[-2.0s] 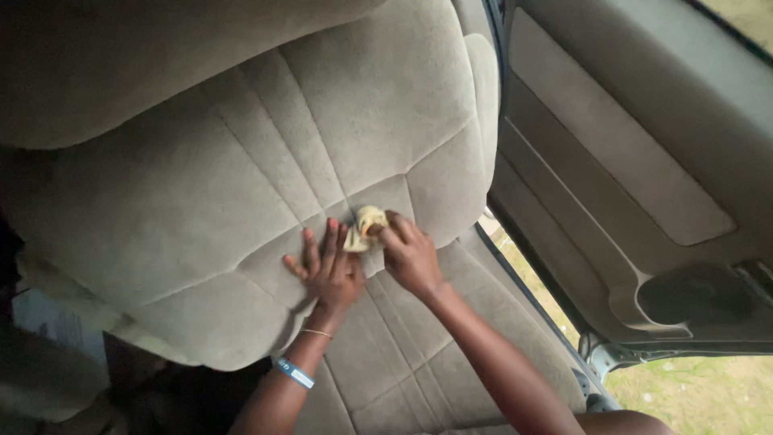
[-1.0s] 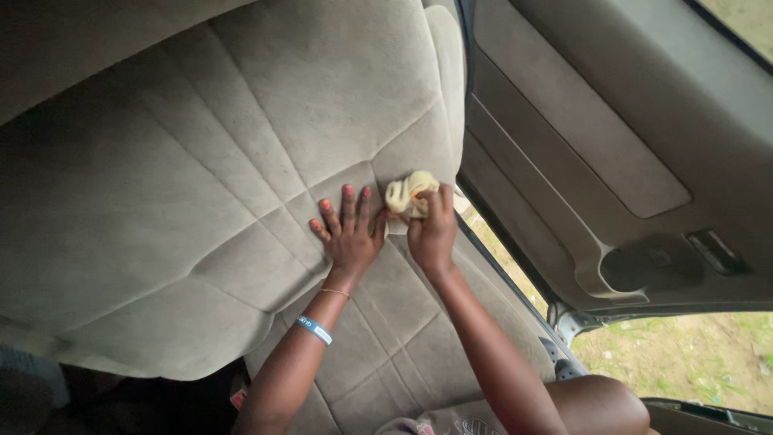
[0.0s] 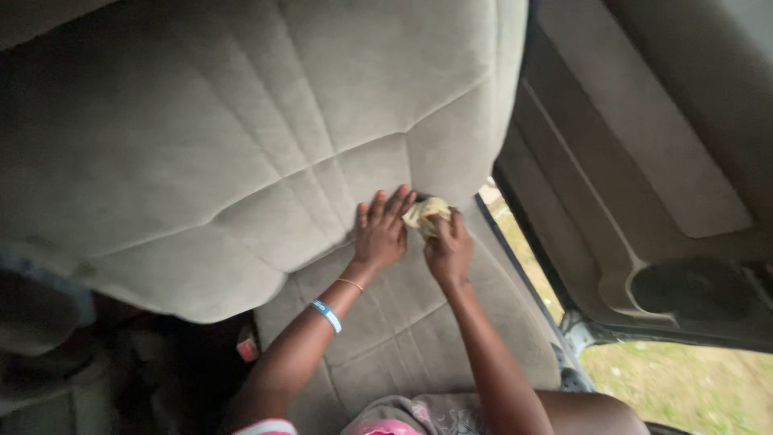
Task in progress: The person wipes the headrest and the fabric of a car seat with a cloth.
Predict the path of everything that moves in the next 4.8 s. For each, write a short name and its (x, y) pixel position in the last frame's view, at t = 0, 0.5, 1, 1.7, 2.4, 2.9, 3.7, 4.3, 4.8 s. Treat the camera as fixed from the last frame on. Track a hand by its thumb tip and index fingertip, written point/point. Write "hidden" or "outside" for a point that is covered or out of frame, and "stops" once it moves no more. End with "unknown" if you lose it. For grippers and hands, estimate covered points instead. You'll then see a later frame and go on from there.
pale yellow cloth: (426, 215) (421, 228) (431, 183) (398, 242) (394, 275) (389, 254) (392, 262) stops
left hand: (404, 226)/(412, 194) (405, 259)/(397, 223) (382, 217)/(365, 183) (389, 277)/(385, 231) (342, 296)/(327, 255) (335, 291)/(319, 256) (334, 301)/(320, 267) (330, 304)/(315, 270) (330, 297)/(317, 263)
right hand: (435, 238)/(432, 216) (427, 250)/(425, 225) (437, 210)/(440, 182) (402, 263)/(398, 238) (401, 293)/(400, 273) (393, 269)/(400, 250) (381, 283)/(396, 257) (382, 293)/(392, 266) (378, 294)/(388, 265)

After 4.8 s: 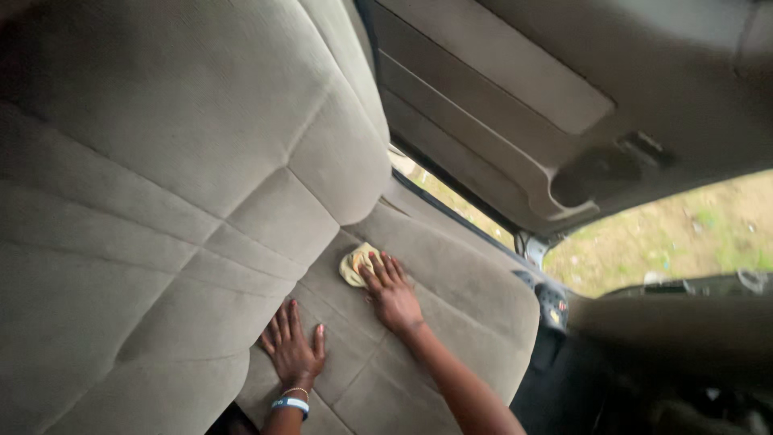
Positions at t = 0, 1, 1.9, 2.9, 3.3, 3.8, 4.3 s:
pale yellow cloth: (359, 265) (351, 294) (341, 366) (345, 359) (344, 367) (354, 359) (390, 374)
left hand: (321, 326)/(291, 301) (309, 309)/(282, 283) (301, 307)/(274, 282) (319, 312)/(275, 273) (326, 308)/(284, 269) (331, 313)/(305, 280) (360, 358)/(372, 335)
right hand: (367, 298)/(362, 265) (359, 319)/(351, 290) (340, 389)/(346, 363) (351, 392)/(351, 355) (349, 401)/(347, 361) (353, 399)/(357, 356) (383, 411)/(404, 386)

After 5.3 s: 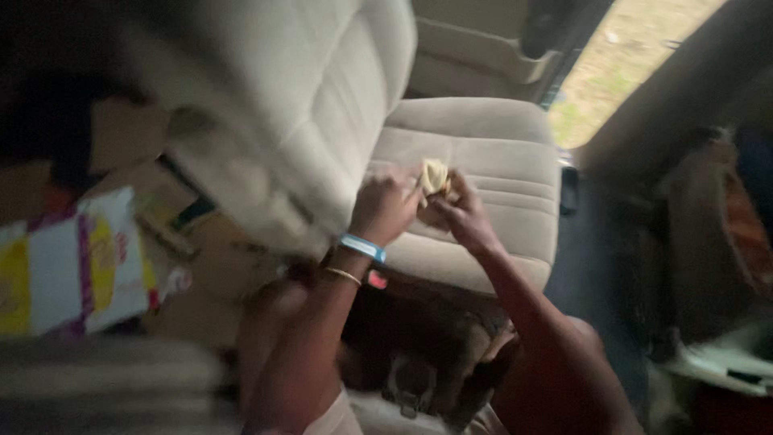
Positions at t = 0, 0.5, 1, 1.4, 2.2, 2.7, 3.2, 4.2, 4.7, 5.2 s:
pale yellow cloth: (435, 180) (279, 160) (259, 170) (283, 186) (303, 197) (295, 199) (304, 199) (301, 197) (334, 169) (339, 186)
left hand: (413, 183)/(417, 173) (193, 161)/(176, 146) (217, 169)/(191, 154) (216, 161)/(179, 152) (262, 184)/(225, 146) (287, 195)/(266, 153) (285, 195)/(271, 155) (294, 184)/(293, 164) (315, 183)/(293, 127) (336, 187)/(332, 155)
right hand: (433, 198)/(434, 176) (308, 182)/(297, 144) (268, 185)/(262, 148) (290, 209)/(285, 174) (312, 226)/(301, 193) (299, 232)/(290, 190) (305, 245)/(303, 211) (305, 233)/(301, 209) (349, 190)/(343, 159) (327, 206)/(325, 175)

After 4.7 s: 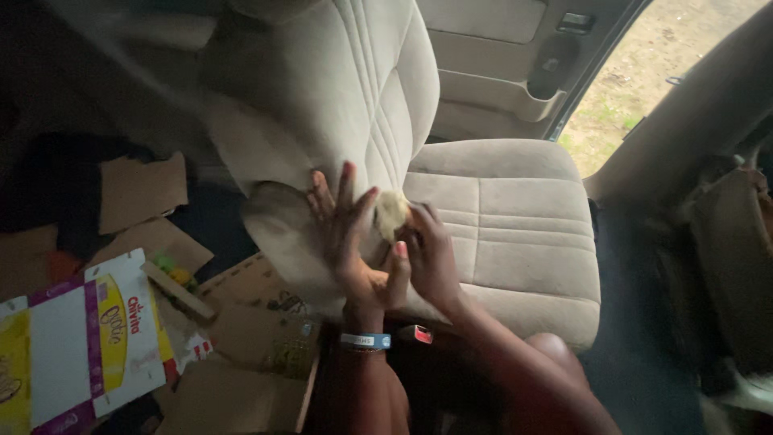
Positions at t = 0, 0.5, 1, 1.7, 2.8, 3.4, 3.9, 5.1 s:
pale yellow cloth: (391, 215) (400, 232) (406, 244) (409, 250) hidden (418, 250) (425, 290) (423, 261)
left hand: (401, 237)/(375, 182) (415, 238)/(407, 206) (425, 243)/(417, 212) (422, 238)/(421, 222) (454, 233)/(446, 214) (446, 233)/(441, 203) (451, 250)/(438, 223) (458, 265)/(444, 229)
right hand: (407, 235)/(400, 204) (388, 253)/(386, 222) (401, 258)/(397, 217) (415, 261)/(403, 241) (408, 275)/(406, 245) (415, 281)/(408, 271) (407, 295)/(409, 275) (403, 273)/(409, 242)

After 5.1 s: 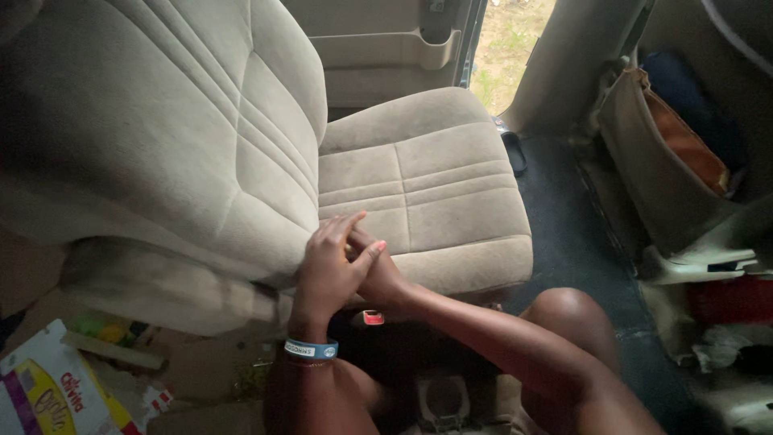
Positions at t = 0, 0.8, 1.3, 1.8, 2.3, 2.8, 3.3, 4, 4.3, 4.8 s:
pale yellow cloth: (350, 250) (358, 250) (348, 249) (339, 249) (328, 249) (310, 256) (228, 260) (275, 263) (318, 261) (330, 249)
left hand: (380, 247)/(359, 214) (385, 239)/(363, 210) (395, 264)/(376, 229) (393, 257)/(378, 221) (343, 221)/(344, 203) (320, 226)/(323, 215) (176, 315)/(149, 280) (276, 241)/(266, 222) (321, 234)/(319, 211) (354, 227)/(349, 207)
right hand: (332, 269)/(332, 234) (339, 281)/(339, 240) (349, 290)/(347, 254) (351, 302)/(346, 254) (343, 278)/(335, 251) (323, 300)/(310, 277) (241, 292)/(233, 259) (298, 299)/(285, 265) (318, 286)/(319, 263) (326, 285)/(329, 258)

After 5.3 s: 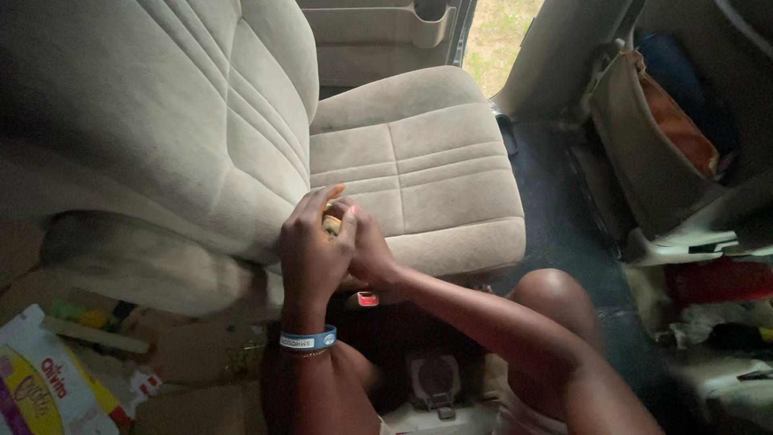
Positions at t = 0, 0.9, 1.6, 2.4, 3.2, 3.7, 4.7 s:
pale yellow cloth: (331, 225) hidden (381, 286) (349, 211) (469, 254) (459, 242) (476, 239)
left hand: (352, 212)/(341, 187) (374, 232)/(361, 203) (379, 241)/(365, 209) (372, 208)/(355, 183) (419, 267)/(414, 246) (439, 278)/(431, 237) (445, 274)/(433, 235)
right hand: (326, 239)/(323, 214) (335, 254)/(336, 238) (338, 260)/(334, 241) (351, 217)/(339, 201) (418, 263)/(414, 249) (447, 273)/(445, 239) (484, 256)/(472, 241)

